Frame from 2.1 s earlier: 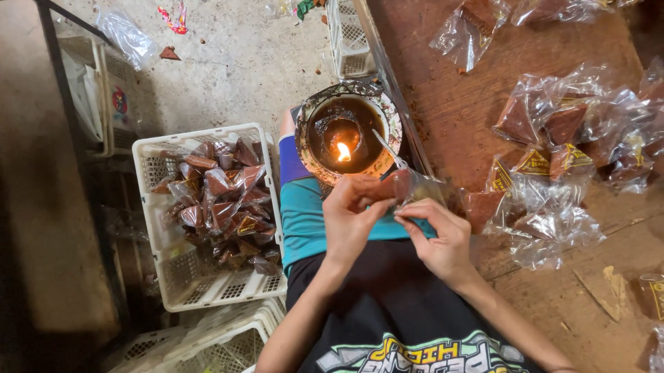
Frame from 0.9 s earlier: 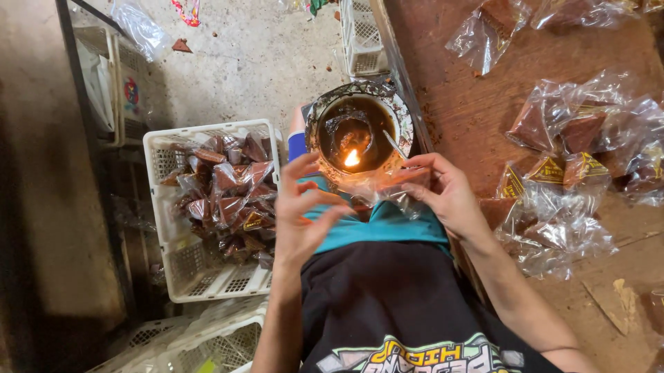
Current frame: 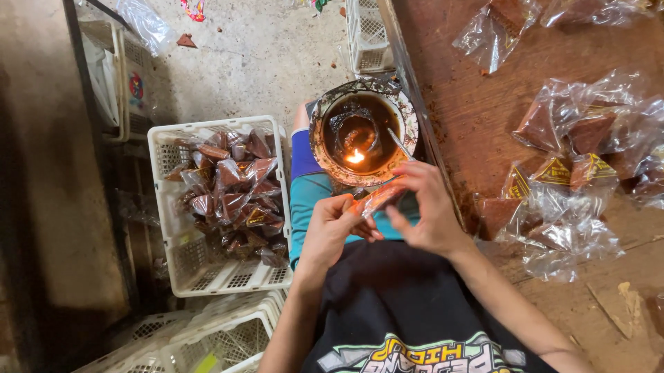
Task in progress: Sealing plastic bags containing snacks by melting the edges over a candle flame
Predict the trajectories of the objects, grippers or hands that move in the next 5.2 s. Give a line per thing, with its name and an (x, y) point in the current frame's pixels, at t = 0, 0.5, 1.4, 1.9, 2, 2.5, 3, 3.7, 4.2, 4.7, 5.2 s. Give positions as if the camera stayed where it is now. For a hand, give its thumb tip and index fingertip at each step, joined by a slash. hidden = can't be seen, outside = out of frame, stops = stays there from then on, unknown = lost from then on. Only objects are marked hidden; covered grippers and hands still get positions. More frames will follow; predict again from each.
brown triangular snack in clear bag: (378, 199) (373, 199) (386, 204) (300, 209) (255, 204) hidden hidden hidden hidden hidden hidden
brown triangular snack in clear bag: (542, 121) (542, 121) (542, 121) (542, 121) (542, 121) (503, 128) (370, 202) (369, 200) (361, 214) (370, 193) (362, 207)
left hand: (367, 205)/(347, 223) (311, 184)/(299, 200) (374, 206)/(366, 217) (319, 215)/(310, 199) (275, 213)/(254, 197) (327, 196)/(318, 186) (377, 195)/(354, 204) (355, 200)/(353, 204) (362, 208)/(346, 220) (317, 207)/(301, 221) (340, 205)/(339, 203)
right hand: (381, 202)/(390, 186) (365, 206)/(369, 208) (385, 217)/(378, 186) (421, 174)/(424, 148) (516, 126)/(526, 115) (501, 136)/(515, 136) (380, 209)/(385, 180) (390, 189)/(395, 188) (364, 223)/(366, 195) (374, 198)/(373, 198) (369, 204)/(362, 205)

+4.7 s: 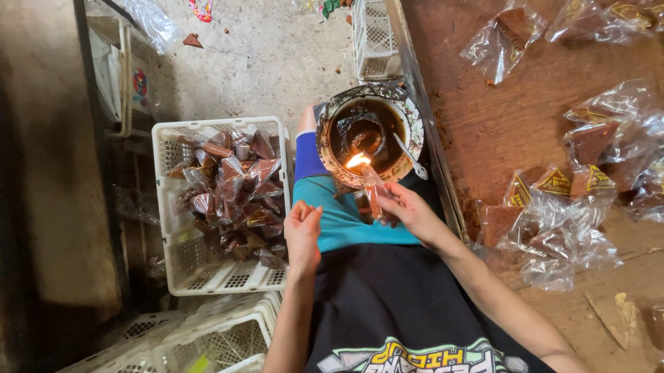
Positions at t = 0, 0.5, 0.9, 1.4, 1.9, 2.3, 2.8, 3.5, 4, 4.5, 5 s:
brown triangular snack in clear bag: (377, 195) (370, 207) (372, 215) (362, 232) (262, 214) (252, 216) stops
brown triangular snack in clear bag: (505, 37) (505, 37) (505, 37) (505, 37) (512, 40) (461, 123) (406, 217) (382, 208) (378, 220) (375, 209) (378, 201)
left hand: (321, 208)/(305, 221) (343, 207)/(343, 205) (356, 209)/(353, 221) (364, 235)/(364, 222) (286, 214)/(270, 206) (338, 210)/(332, 201) (394, 218)/(384, 216) (376, 214)/(342, 170) (361, 199)/(364, 208) (354, 207)/(340, 208) (351, 203)/(348, 211)
right hand: (378, 200)/(377, 201) (375, 206)/(367, 207) (376, 224)/(371, 198) (377, 232)/(371, 205) (505, 81)/(510, 64) (486, 102)/(485, 112) (416, 195)/(417, 205) (378, 224)/(379, 197) (377, 218)/(382, 219) (390, 198)/(393, 205) (400, 188)/(403, 191)

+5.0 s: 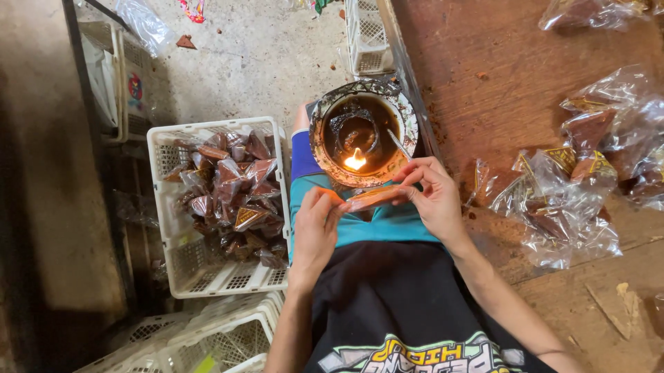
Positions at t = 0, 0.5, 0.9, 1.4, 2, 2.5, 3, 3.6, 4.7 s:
brown triangular snack in clear bag: (371, 199) (363, 215) (376, 192) (366, 198) (366, 215) (260, 199) hidden hidden hidden
brown triangular snack in clear bag: (492, 185) (492, 185) (492, 185) (492, 185) (492, 185) (485, 187) (480, 188) (524, 167) (391, 211)
triangular snack bag with yellow label: (528, 172) (528, 172) (528, 172) (528, 172) (528, 172) (528, 172) (521, 162) (515, 155) (526, 183)
left hand: (346, 201)/(343, 209) (362, 212)/(341, 224) (331, 203)/(307, 215) (336, 196)/(340, 194) (371, 218)/(360, 231) (280, 206)/(266, 194) (279, 215)/(283, 225) (328, 249)/(318, 240) (386, 212)/(380, 219)
right hand: (395, 184)/(398, 187) (364, 217)/(367, 194) (378, 199)/(377, 192) (376, 211)/(370, 200) (379, 221)/(365, 196) (466, 191)/(451, 160) (487, 197)/(478, 173) (587, 148)/(518, 132) (415, 190)/(383, 190)

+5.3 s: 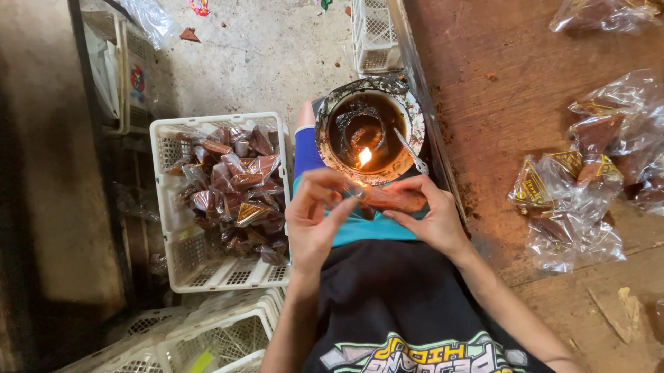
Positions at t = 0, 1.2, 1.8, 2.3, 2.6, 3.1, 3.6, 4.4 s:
brown triangular snack in clear bag: (386, 199) (373, 211) (381, 188) (382, 204) (383, 208) (257, 192) hidden hidden
triangular snack bag with yellow label: (564, 165) (564, 165) (564, 165) (564, 165) (564, 165) (564, 165) (529, 160) (477, 167)
triangular snack bag with yellow label: (533, 185) (533, 185) (533, 185) (533, 185) (533, 185) (519, 184) (507, 184) (493, 190)
left hand: (358, 199)/(339, 207) (369, 210)/(347, 223) (334, 185)/(326, 198) (370, 196)/(371, 202) (389, 211)/(368, 195) (277, 202)/(250, 190) (323, 190)/(312, 181) (385, 204)/(375, 186)
right hand: (382, 213)/(392, 186) (374, 215)/(384, 194) (386, 197)/(382, 179) (381, 231)/(380, 185) (391, 221)/(382, 189) (492, 177)/(518, 151) (491, 191)/(513, 175) (496, 173)/(494, 174)

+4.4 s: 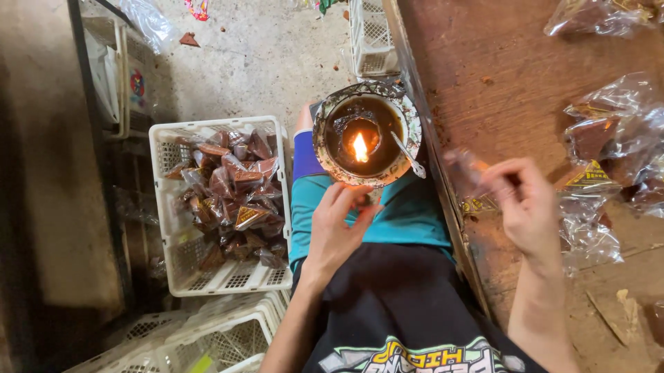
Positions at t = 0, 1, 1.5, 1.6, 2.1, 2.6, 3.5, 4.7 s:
triangular snack bag with yellow label: (472, 171) (380, 200) (381, 198) (378, 199) (371, 197) (378, 191) (382, 231) hidden
triangular snack bag with yellow label: (480, 201) (480, 201) (480, 201) (480, 201) (480, 201) (480, 201) (480, 201) (403, 223)
left hand: (382, 209)/(371, 191) (364, 206)/(366, 197) (361, 202)/(356, 220) (365, 206)/(347, 222) (318, 187)/(306, 197) (343, 189)/(334, 195) (392, 245)/(386, 202) (397, 217)/(407, 208)
right hand: (491, 177)/(490, 178) (381, 211)/(387, 192) (391, 195)/(400, 189) (379, 210)/(391, 187) (368, 218)/(369, 194) (378, 203)/(375, 187) (381, 232)/(380, 216) (404, 217)/(419, 229)

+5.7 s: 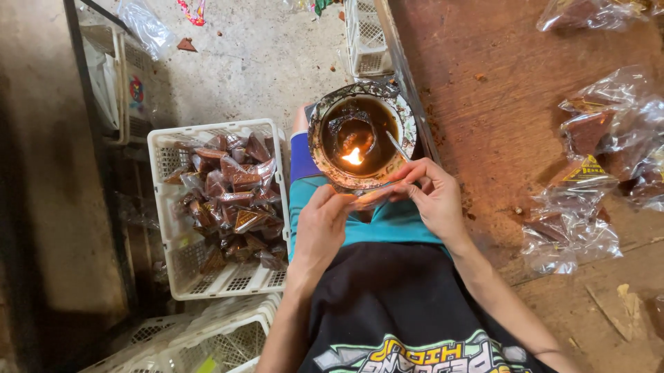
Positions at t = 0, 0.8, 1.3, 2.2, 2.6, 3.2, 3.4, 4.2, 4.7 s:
triangular snack bag with yellow label: (376, 195) (355, 203) (372, 186) (383, 209) (359, 211) hidden hidden hidden hidden
brown triangular snack in clear bag: (585, 132) (585, 132) (585, 132) (585, 132) (585, 132) (586, 122) (528, 135) (370, 208) (370, 205)
left hand: (353, 202)/(354, 199) (340, 198)/(327, 215) (325, 190)/(316, 211) (384, 219)/(365, 201) (363, 221)/(366, 213) (300, 207)/(285, 198) (313, 202)/(303, 192) (353, 196)/(356, 195) (359, 208)/(362, 205)
right hand: (393, 183)/(400, 186) (361, 217)/(365, 201) (373, 197)/(367, 203) (385, 208)/(385, 188) (390, 212)/(387, 197) (563, 133)/(578, 122) (513, 143)/(549, 114) (370, 218)/(368, 195) (377, 205)/(384, 192)

